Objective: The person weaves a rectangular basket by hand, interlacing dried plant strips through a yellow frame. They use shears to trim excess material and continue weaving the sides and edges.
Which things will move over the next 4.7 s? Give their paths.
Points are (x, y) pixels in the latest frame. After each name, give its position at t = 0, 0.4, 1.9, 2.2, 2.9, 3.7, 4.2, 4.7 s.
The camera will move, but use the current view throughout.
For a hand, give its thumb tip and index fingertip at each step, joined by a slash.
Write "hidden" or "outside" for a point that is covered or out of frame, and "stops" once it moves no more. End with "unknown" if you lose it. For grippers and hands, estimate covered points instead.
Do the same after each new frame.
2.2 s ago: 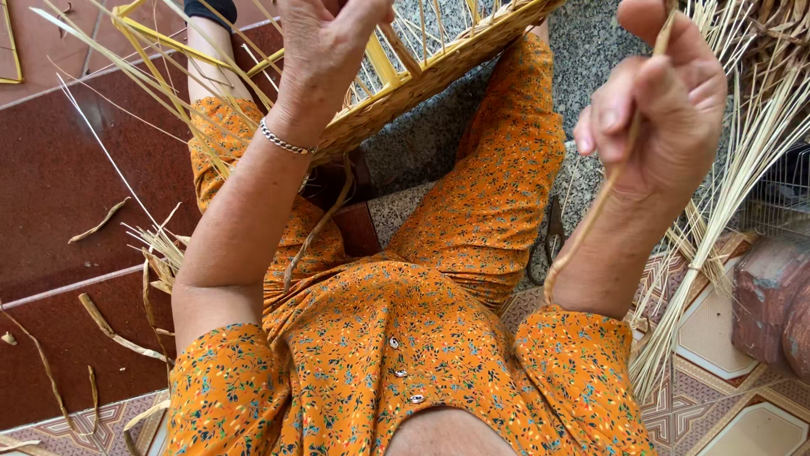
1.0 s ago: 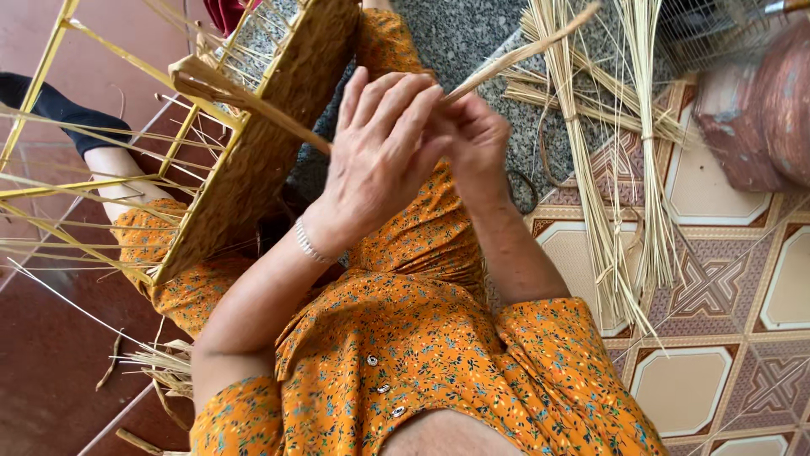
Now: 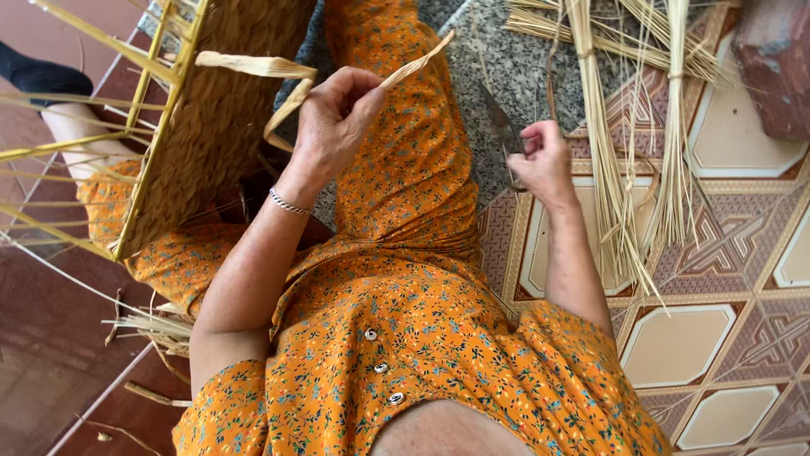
woven basket with yellow frame: (177, 114) (177, 114) (177, 114) (177, 114) (177, 114) (155, 111) (174, 113) (191, 111)
long tan dried plant strip: (285, 114) (291, 109) hidden hidden (144, 64) (124, 118) (141, 134) (133, 203)
dark metal shears: (510, 139) (468, 157) (398, 179) stops
left hand: (382, 90)/(382, 89) (406, 93)/(404, 89) unknown
right hand: (507, 156)/(524, 134) (477, 185)/(458, 119) (388, 107)/(386, 97) (225, 100)/(203, 77) (207, 93)/(179, 60) (180, 65)/(163, 58) (176, 74)/(192, 69) (214, 95)/(195, 72)

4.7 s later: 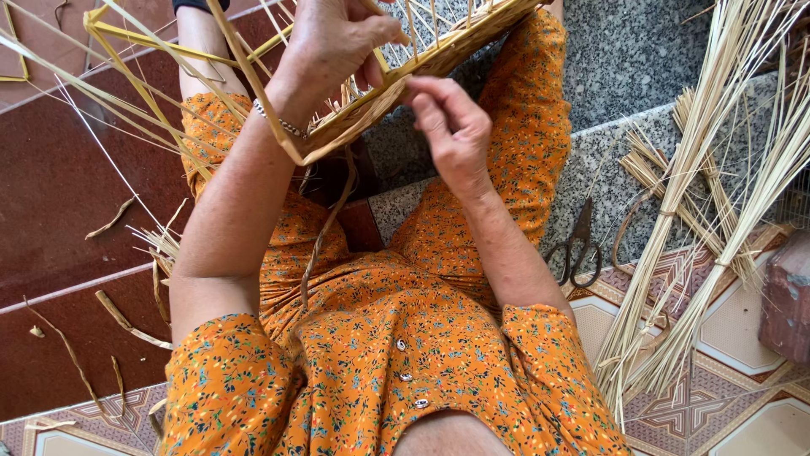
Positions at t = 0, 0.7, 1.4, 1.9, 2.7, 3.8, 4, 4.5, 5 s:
woven basket with yellow frame: (361, 89) (356, 91) (363, 86) (358, 91) (350, 88) (345, 68) (345, 70) (330, 98) (330, 98)
long tan dried plant strip: (285, 139) (283, 132) (319, 144) (331, 136) (485, 106) (507, 81) (502, 119) (533, 157) (469, 149)
left hand: (397, 20)/(394, 21) (425, 53)/(418, 38) (431, 52)/(425, 44) (425, 55)/(420, 47) (401, 40)/(414, 40) (412, 18)/(416, 36) (418, 18)/(420, 41) (412, 83)/(402, 71) (458, 148)/(465, 146)
right hand: (415, 95)/(414, 71) (439, 78)/(446, 67) (429, 66)/(446, 68) (424, 69)/(434, 68) (585, 192)/(583, 194) (473, 67)/(498, 89) (475, 100)/(496, 123) (537, 171)/(547, 165) (481, 163)/(487, 162)

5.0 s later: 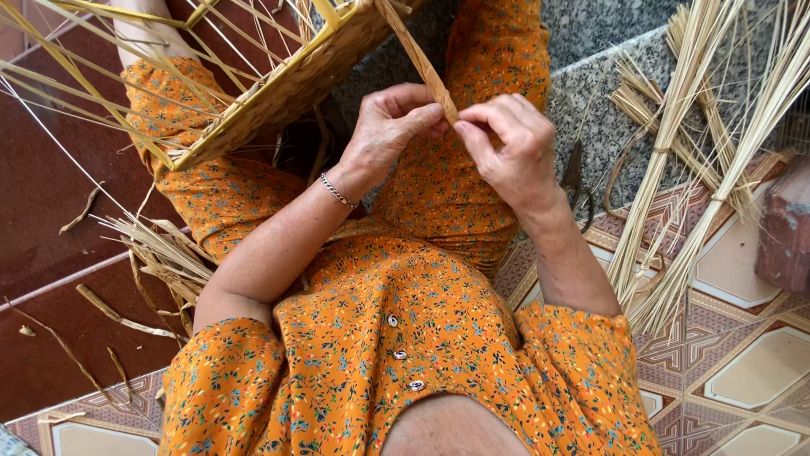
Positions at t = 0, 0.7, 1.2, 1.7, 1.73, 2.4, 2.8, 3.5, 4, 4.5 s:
long tan dried plant strip: (445, 108) (441, 121) (441, 127) (338, 193) (334, 194) (315, 217) (412, 222) (498, 116) (536, 91) (563, 133)
thin tan dried plant strip: hidden hidden (466, 88) (496, 52) (499, 47) (519, 40) (554, 69) stops
left hand: (434, 108)/(442, 105) (436, 120)/(439, 118) (431, 119)/(435, 117) (353, 170)/(351, 176) (347, 170)/(348, 182) (313, 238)/(316, 249) (414, 264)/(440, 263) (355, 22)/(348, 3) outside (348, 15)/(351, 6)
right hand: (459, 123)/(466, 122) (452, 116)/(461, 119) (478, 96)/(480, 96) (512, 67)/(522, 49) (518, 53)/(524, 42) (574, 19)/(583, 34) (528, 112)/(570, 34) (536, 116)/(512, 95) (633, 122)/(600, 94) (754, 160)/(685, 146)

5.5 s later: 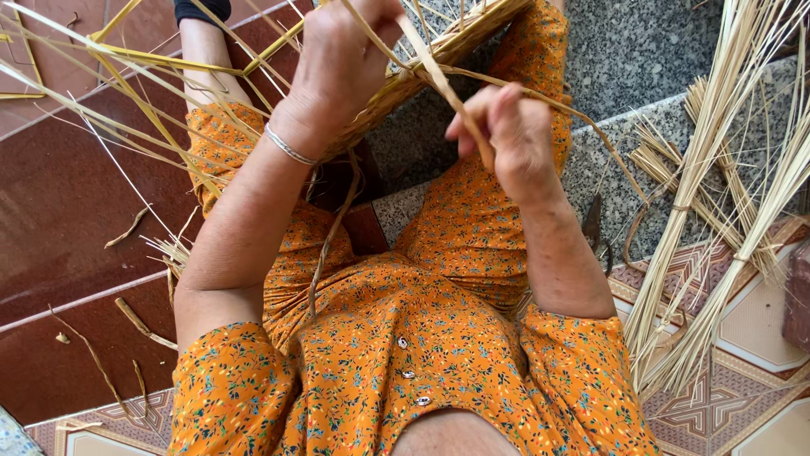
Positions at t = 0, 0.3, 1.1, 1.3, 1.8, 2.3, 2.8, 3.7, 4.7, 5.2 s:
woven basket with yellow frame: (367, 89) (360, 93) (357, 93) (358, 95) (355, 94) (352, 96) (358, 90) (350, 91) (364, 81) (368, 82)
long tan dried plant strip: (462, 114) (429, 116) (432, 135) (436, 131) (455, 126) (521, 116) (494, 106) (570, 106) (439, 112) (449, 102)
left hand: (399, 20)/(394, 19) (413, 49)/(408, 35) (420, 52)/(410, 32) (414, 59)/(407, 46) (409, 54)/(410, 52) (402, 64)/(421, 45) (417, 72)/(410, 46) (396, 25)/(412, 26) (399, 8)/outside (439, 23)/(431, 16)
right hand: (495, 95)/(461, 132) (440, 86)/(443, 73) (425, 73)/(434, 65) (422, 73)/(432, 66) (460, 83)/(462, 95) (651, 193)/(651, 197) (510, 105)/(514, 97) (693, 163)/(655, 134) (452, 110)/(448, 151) (451, 56)/(464, 56)

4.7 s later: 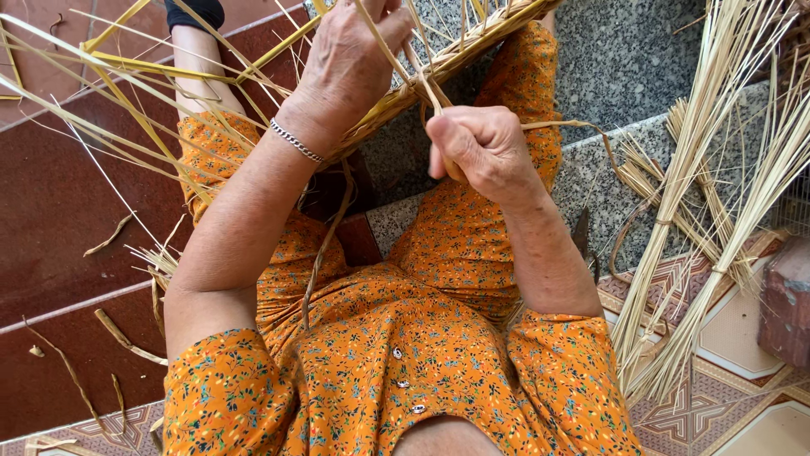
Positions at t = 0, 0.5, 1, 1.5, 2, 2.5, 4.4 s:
long tan dried plant strip: (440, 120) (448, 113) (439, 121) (432, 123) (509, 93) (527, 87) (484, 101)
left hand: (404, 23)/(408, 6) (441, 38)/(433, 32) (442, 54)/(434, 37) (443, 59)/(436, 46) (430, 57)/(441, 54) (429, 72)/(443, 60) unknown
right hand: (455, 118)/(449, 158) (451, 69)/(464, 70) (449, 68)/(461, 67) (443, 74)/(453, 68) (640, 141)/(629, 144) (615, 116)/(613, 93) (504, 145)/(516, 187)

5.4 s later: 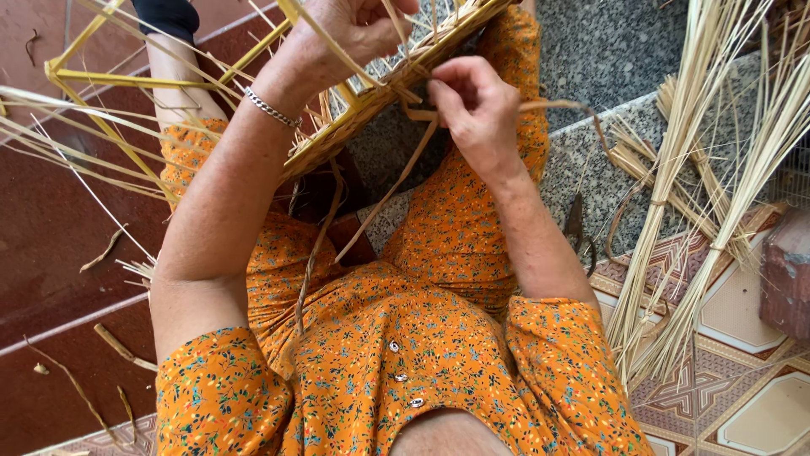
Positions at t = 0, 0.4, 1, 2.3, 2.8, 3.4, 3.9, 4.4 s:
long tan dried plant strip: (418, 152) (426, 135) (545, 151) (419, 115) (413, 116) (492, 100) (488, 96) (479, 73)
left hand: (404, 27)/(402, 17) (398, 19)/(391, 26) (392, 6)/(394, 8) (420, 43)/(408, 26) (421, 49)/(415, 41) (422, 51)/(426, 43) (409, 68)/(409, 38) (414, 69)/(406, 53)
right hand: (434, 84)/(435, 79) (432, 154)/(416, 142) (710, 161)/(654, 136) (428, 61)/(432, 58) (420, 64)/(428, 58) (594, 157)/(592, 160) (526, 96)/(526, 77) (481, 73)/(489, 79)

